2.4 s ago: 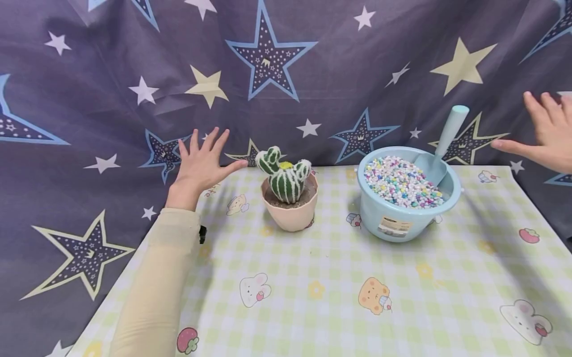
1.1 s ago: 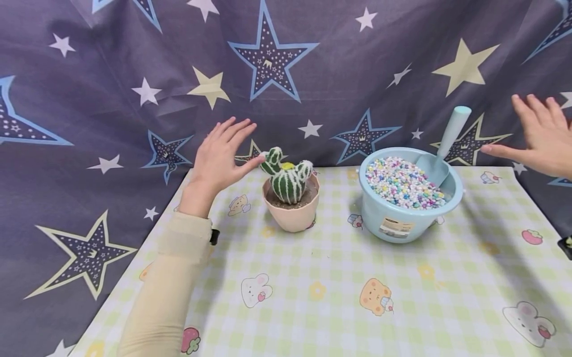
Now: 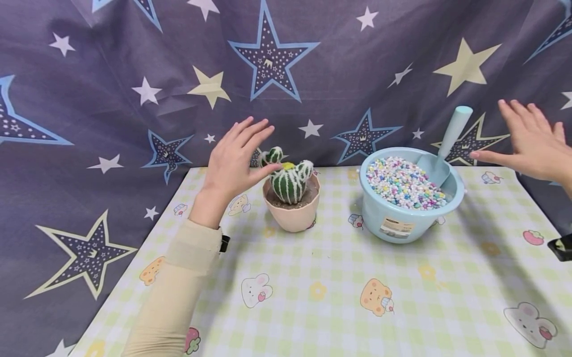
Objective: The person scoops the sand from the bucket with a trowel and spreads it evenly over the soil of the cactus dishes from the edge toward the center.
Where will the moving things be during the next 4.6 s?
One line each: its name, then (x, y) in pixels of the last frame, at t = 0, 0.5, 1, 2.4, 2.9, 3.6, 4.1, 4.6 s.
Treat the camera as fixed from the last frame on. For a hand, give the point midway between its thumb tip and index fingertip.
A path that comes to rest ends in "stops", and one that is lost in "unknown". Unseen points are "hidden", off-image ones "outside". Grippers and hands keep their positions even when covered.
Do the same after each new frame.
left hand: (271, 148) (285, 154) (311, 165) (363, 181) stops
right hand: (476, 129) (473, 131) (467, 129) (454, 120) (449, 119) stops

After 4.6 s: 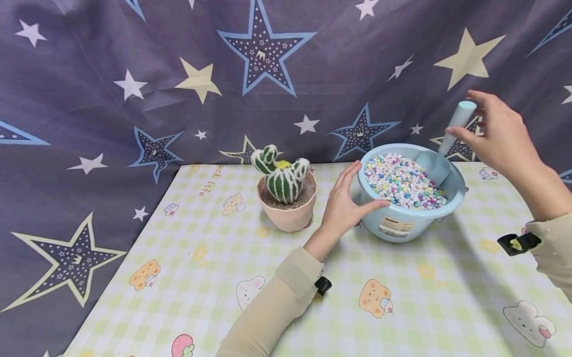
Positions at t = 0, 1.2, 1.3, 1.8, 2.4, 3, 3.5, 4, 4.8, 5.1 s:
light blue plastic trowel: (447, 145) (471, 129) (473, 132) (469, 167) (450, 179) (450, 187) (448, 188) (448, 189) (448, 191) (452, 192)
right hand: (452, 110) (485, 92) (493, 94) (503, 139) (471, 165) (466, 178) (466, 178) (469, 181) (473, 182) (481, 183)

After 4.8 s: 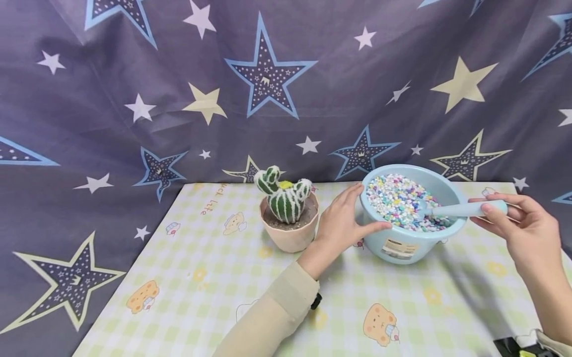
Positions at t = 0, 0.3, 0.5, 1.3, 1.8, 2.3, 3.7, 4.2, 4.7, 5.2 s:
light blue plastic trowel: (450, 210) (453, 212) (455, 211) (446, 213) (452, 214) (452, 213) (450, 205) (450, 202) (448, 200) (439, 195)
left hand: (367, 204) (367, 203) (368, 203) (367, 203) (367, 203) (367, 202) (359, 200) (353, 200) (349, 202) (336, 209)
right hand: (474, 202) (482, 203) (485, 205) (470, 210) (483, 213) (486, 212) (486, 204) (489, 199) (486, 198) (476, 193)

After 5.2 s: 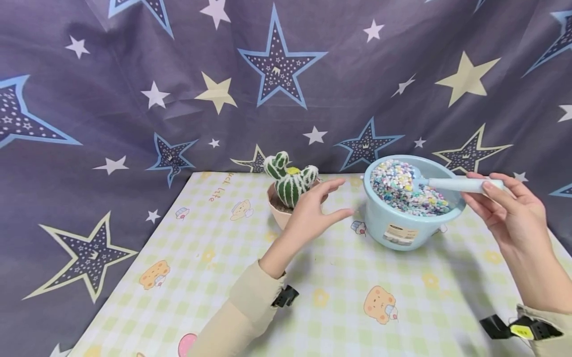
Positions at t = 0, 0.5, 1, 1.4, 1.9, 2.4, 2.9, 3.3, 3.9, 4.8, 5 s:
light blue plastic trowel: (440, 183) (427, 181) (415, 180) (408, 180) (397, 175) (386, 175) (376, 176) (370, 179) (360, 183) (353, 183) (352, 183)
left hand: (341, 194) (319, 200) (291, 202) (278, 199) (267, 197) (266, 196) (273, 196) (276, 198) stops
right hand: (475, 181) (464, 177) (449, 177) (444, 173) (432, 167) (418, 166) (406, 166) (398, 166) (386, 167) (374, 164) (373, 164)

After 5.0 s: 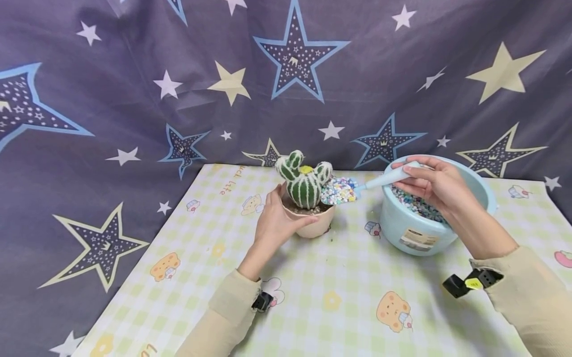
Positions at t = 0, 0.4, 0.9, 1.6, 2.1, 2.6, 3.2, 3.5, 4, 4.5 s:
light blue plastic trowel: (371, 183) (370, 182) (369, 181) (367, 181) (365, 180) (363, 180) (362, 178) stops
right hand: (394, 164) (393, 160) (390, 158) (387, 157) (383, 155) (381, 154) (377, 151) stops

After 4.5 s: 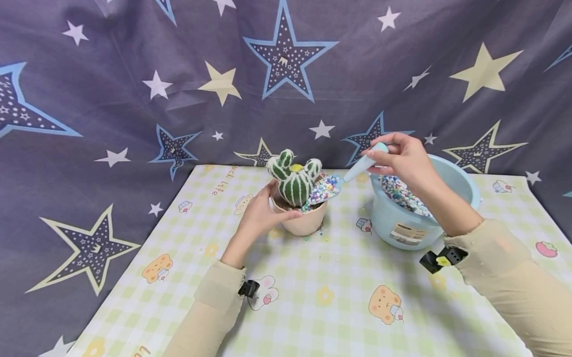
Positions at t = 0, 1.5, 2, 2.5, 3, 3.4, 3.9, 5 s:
right hand: (361, 149) (351, 147) (347, 146) (343, 145) stops

